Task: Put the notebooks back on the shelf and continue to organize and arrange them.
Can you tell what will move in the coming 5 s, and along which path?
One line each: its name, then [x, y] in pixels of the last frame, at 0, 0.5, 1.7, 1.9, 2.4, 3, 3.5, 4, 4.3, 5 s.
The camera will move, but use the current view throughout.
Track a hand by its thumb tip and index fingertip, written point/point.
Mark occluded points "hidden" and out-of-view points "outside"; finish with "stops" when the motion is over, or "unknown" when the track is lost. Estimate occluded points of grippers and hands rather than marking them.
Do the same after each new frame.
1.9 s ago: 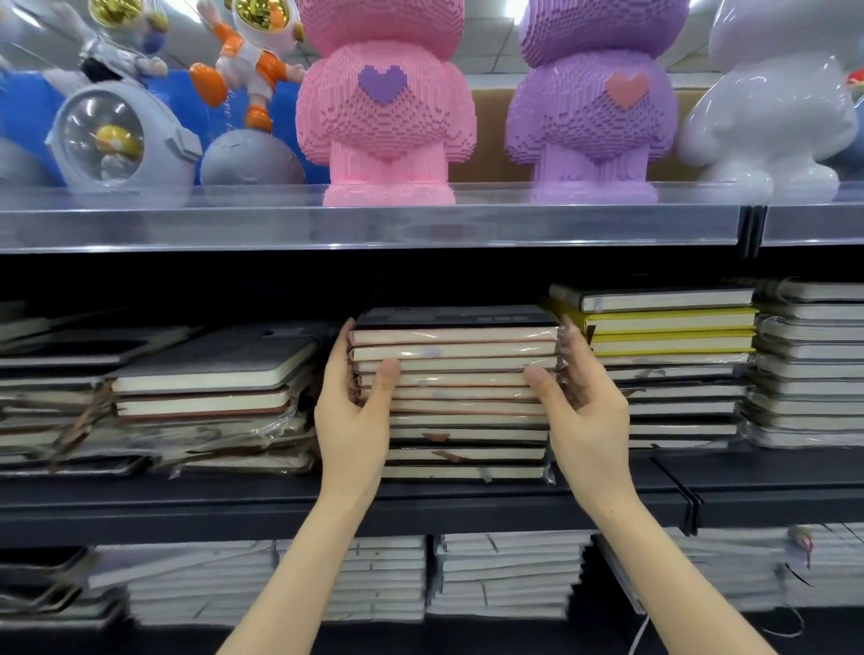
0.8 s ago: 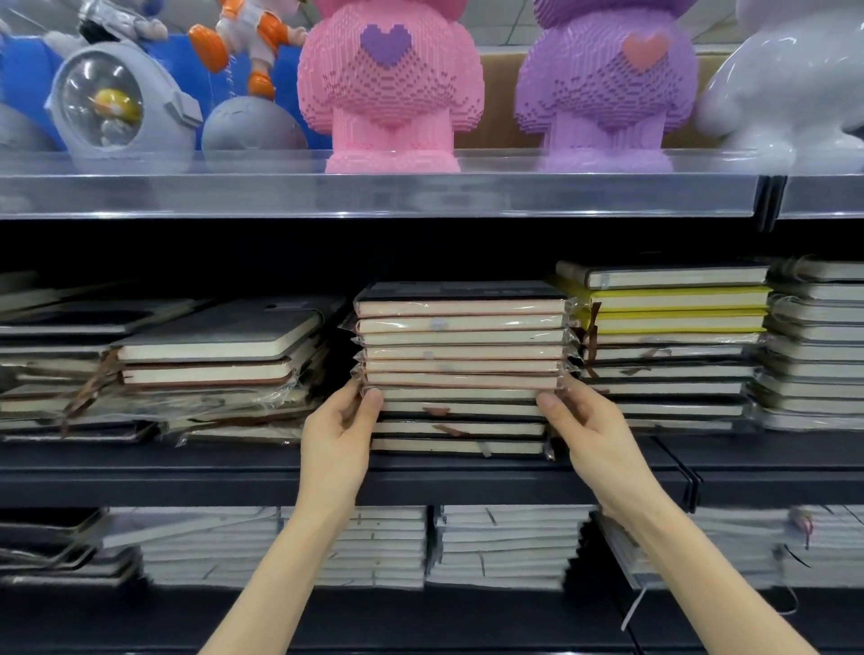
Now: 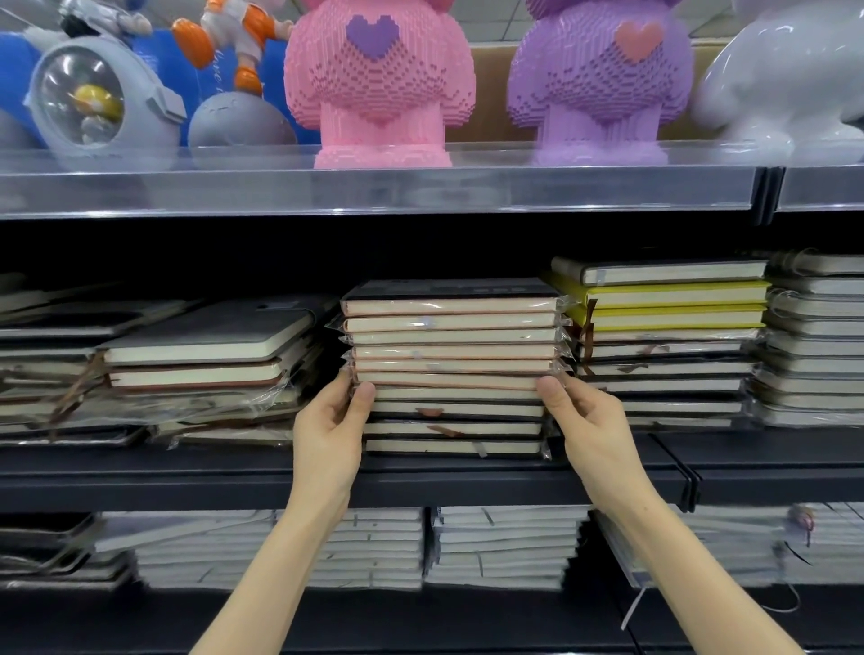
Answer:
stack of notebooks with gray top cover: [207, 371] [207, 371] [207, 371] [207, 371] [207, 371] [207, 371] [207, 371] [207, 371] [183, 373] [193, 368]
left hand: [371, 381]/[372, 355] [371, 385]/[352, 358] [368, 354]/[361, 341] [374, 348]/[375, 335] [367, 294]/[359, 263] [364, 300]/[366, 269] [359, 297]/[344, 264] [78, 394]/[95, 372] [92, 377]/[126, 330] [114, 332]/[132, 342]
right hand: [543, 379]/[517, 379] [545, 376]/[529, 380] [496, 380]/[512, 345] [496, 373]/[516, 343] [515, 337]/[568, 272] [510, 334]/[548, 282] [516, 336]/[567, 275] [359, 387]/[356, 348] [208, 358]/[235, 314] [240, 337]/[236, 336]

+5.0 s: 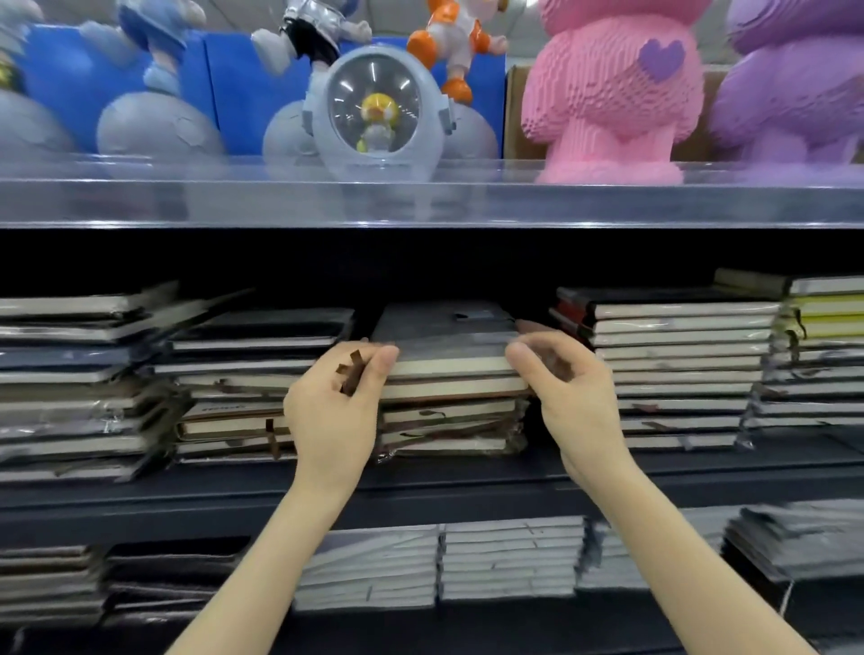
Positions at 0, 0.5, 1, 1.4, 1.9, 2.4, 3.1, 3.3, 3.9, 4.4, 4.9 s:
left hand: [395, 342]/[399, 352] [345, 361]/[359, 338] [397, 356]/[389, 316] [414, 421]/[361, 338] [405, 413]/[352, 343] [410, 414]/[381, 405] [405, 428]/[384, 411] [410, 445]/[381, 408] [390, 469]/[370, 403] [402, 453]/[376, 403] [406, 431]/[375, 390]
right hand: [508, 346]/[506, 345] [526, 339]/[492, 314] [509, 328]/[487, 319] [472, 403]/[497, 325] [481, 408]/[514, 318] [491, 437]/[522, 370] [505, 425]/[524, 380] [506, 421]/[516, 384] [518, 415]/[519, 406] [519, 421]/[524, 395] [508, 404]/[502, 381]

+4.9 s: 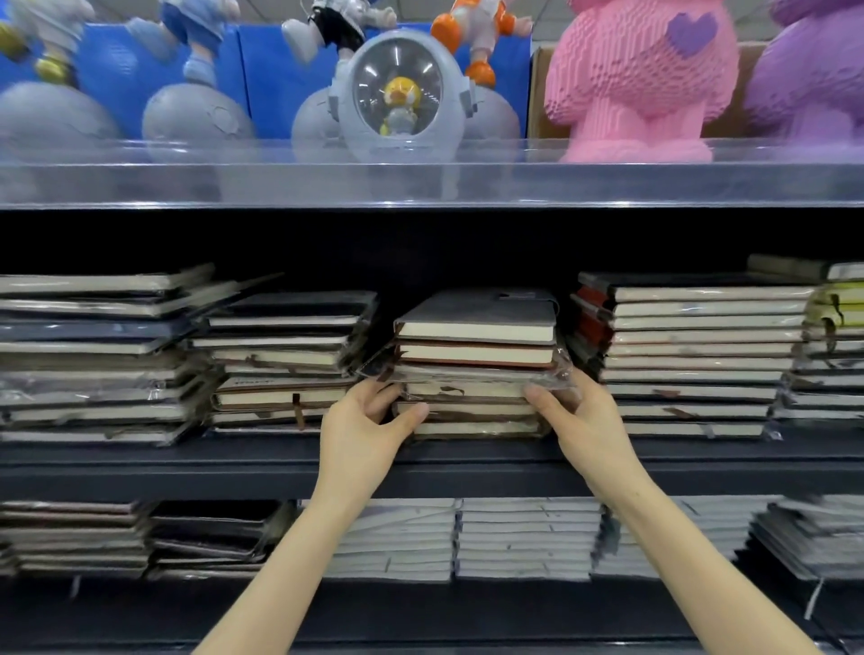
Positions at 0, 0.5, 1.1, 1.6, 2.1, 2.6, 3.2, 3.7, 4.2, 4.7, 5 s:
left hand: [424, 408]/[395, 369] [419, 412]/[389, 367] [388, 332]/[385, 320] [405, 336]/[408, 330] [417, 387]/[386, 337] [423, 353]/[406, 324] [398, 322]/[390, 311] [401, 320]/[406, 340] [427, 317]/[425, 335] [404, 359]/[422, 370] [402, 363]/[429, 371]
right hand: [525, 386]/[519, 363] [514, 385]/[509, 369] [534, 334]/[549, 300] [535, 331]/[526, 303] [536, 348]/[531, 307] [541, 327]/[532, 305] [545, 343]/[543, 312] [553, 354]/[545, 330] [552, 355]/[557, 328] [540, 392]/[536, 375] [539, 392]/[538, 377]

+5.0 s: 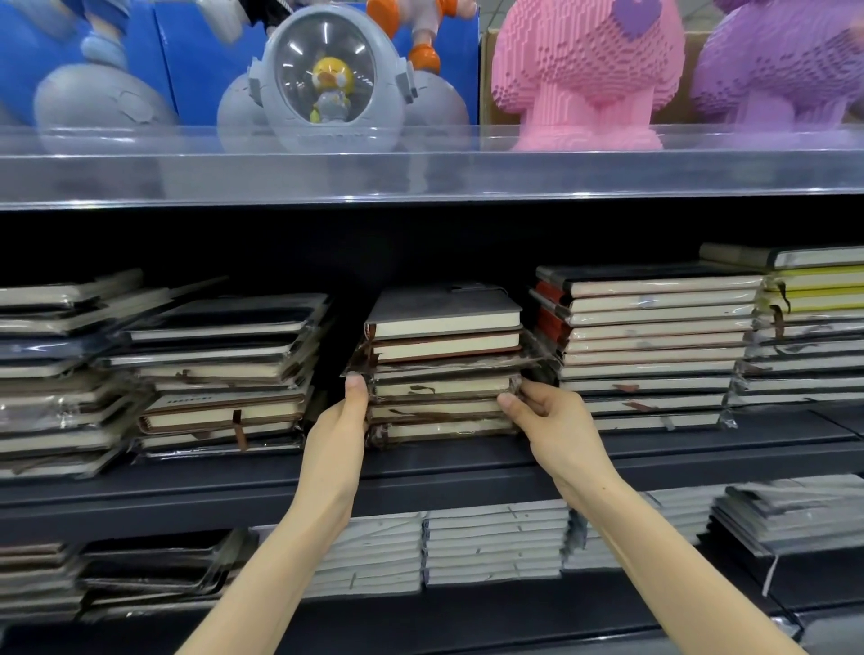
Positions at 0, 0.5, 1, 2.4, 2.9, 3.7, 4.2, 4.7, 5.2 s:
stack of black notebooks with brown ribbon: [217, 375] [217, 375] [217, 375] [217, 375] [217, 375] [218, 374] [227, 385] [236, 386] [248, 384]
left hand: [351, 371]/[384, 378] [368, 383]/[360, 369] [371, 328]/[375, 317] [386, 350]/[385, 343] [185, 381]/[198, 368] [196, 403]/[145, 336] [207, 431]/[170, 373] [198, 437]/[175, 366] [191, 432]/[170, 371]
right hand: [500, 393]/[499, 376] [499, 393]/[507, 368] [504, 350]/[509, 318] [501, 342]/[503, 319] [482, 312]/[475, 285] [216, 371]/[294, 294] [226, 387]/[285, 319] [259, 391]/[298, 319] [267, 412]/[338, 337]

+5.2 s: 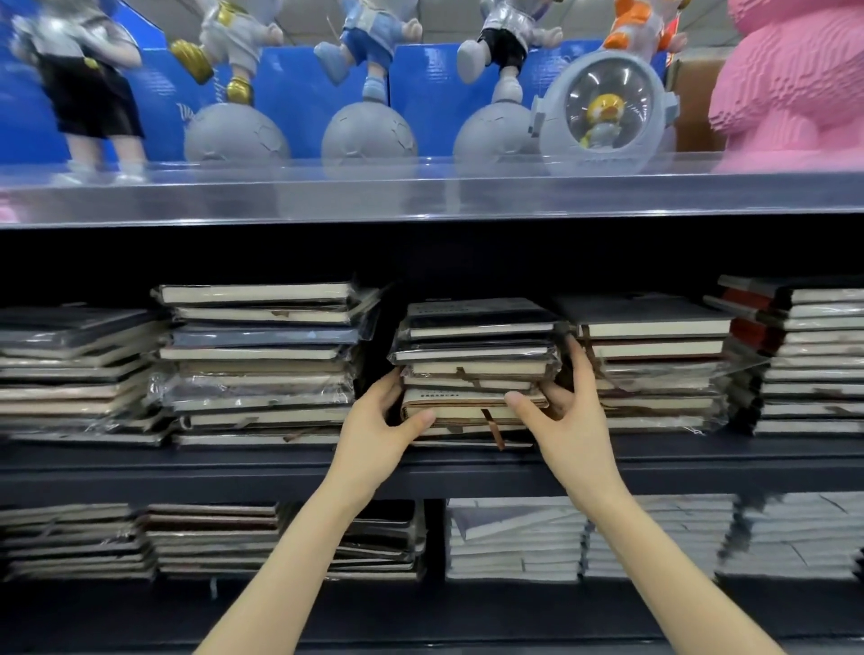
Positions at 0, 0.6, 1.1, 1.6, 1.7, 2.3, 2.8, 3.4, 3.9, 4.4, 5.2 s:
left hand: [430, 413]/[407, 359] [431, 438]/[413, 379] [414, 428]/[409, 393] [425, 426]/[412, 394] [429, 430]/[416, 395] [444, 439]/[419, 411] [435, 414]/[411, 383] [432, 411]/[415, 378] [430, 432]/[432, 387] [419, 410]/[419, 392] [442, 398]/[417, 372]
right hand: [507, 397]/[559, 334] [516, 410]/[535, 371] [515, 413]/[526, 368] [515, 420]/[538, 369] [514, 429]/[539, 374] [511, 442]/[535, 381] [510, 427]/[506, 394] [518, 418]/[515, 397] [516, 417]/[516, 409] [512, 422]/[513, 412] [520, 389]/[515, 400]

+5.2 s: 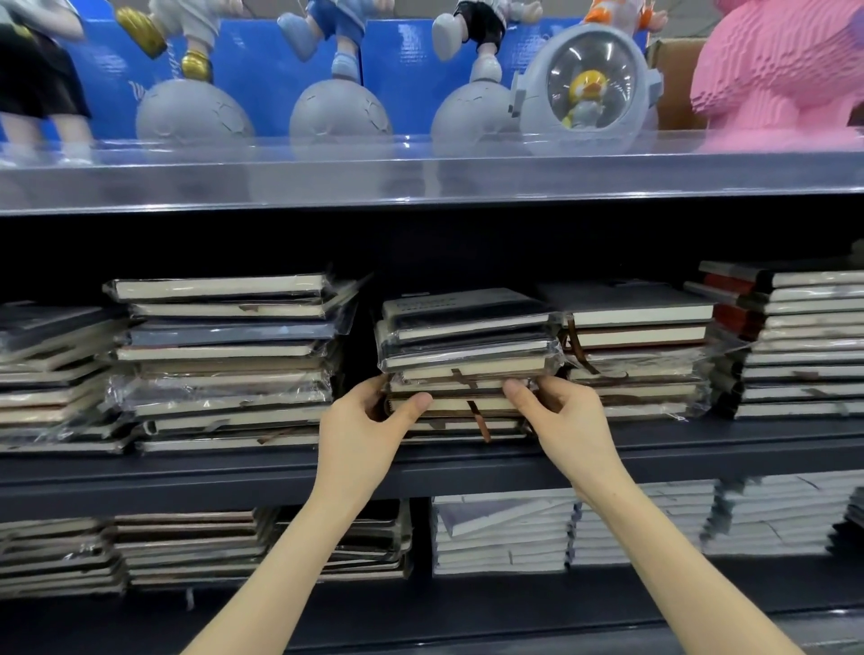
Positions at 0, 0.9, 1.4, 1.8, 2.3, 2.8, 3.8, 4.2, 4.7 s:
left hand: [424, 393]/[398, 366] [390, 344]/[360, 308] [394, 344]/[380, 323] [403, 341]/[384, 314] [393, 334]/[385, 299] [380, 376]/[367, 345] [413, 406]/[372, 345] [420, 409]/[401, 339] [404, 341]/[381, 303]
right hand: [505, 381]/[500, 393] [516, 334]/[544, 280] [520, 342]/[526, 305] [528, 338]/[530, 303] [526, 349]/[530, 312] [538, 377]/[552, 331] [520, 392]/[526, 353] [516, 392]/[514, 354] [529, 329]/[526, 296]

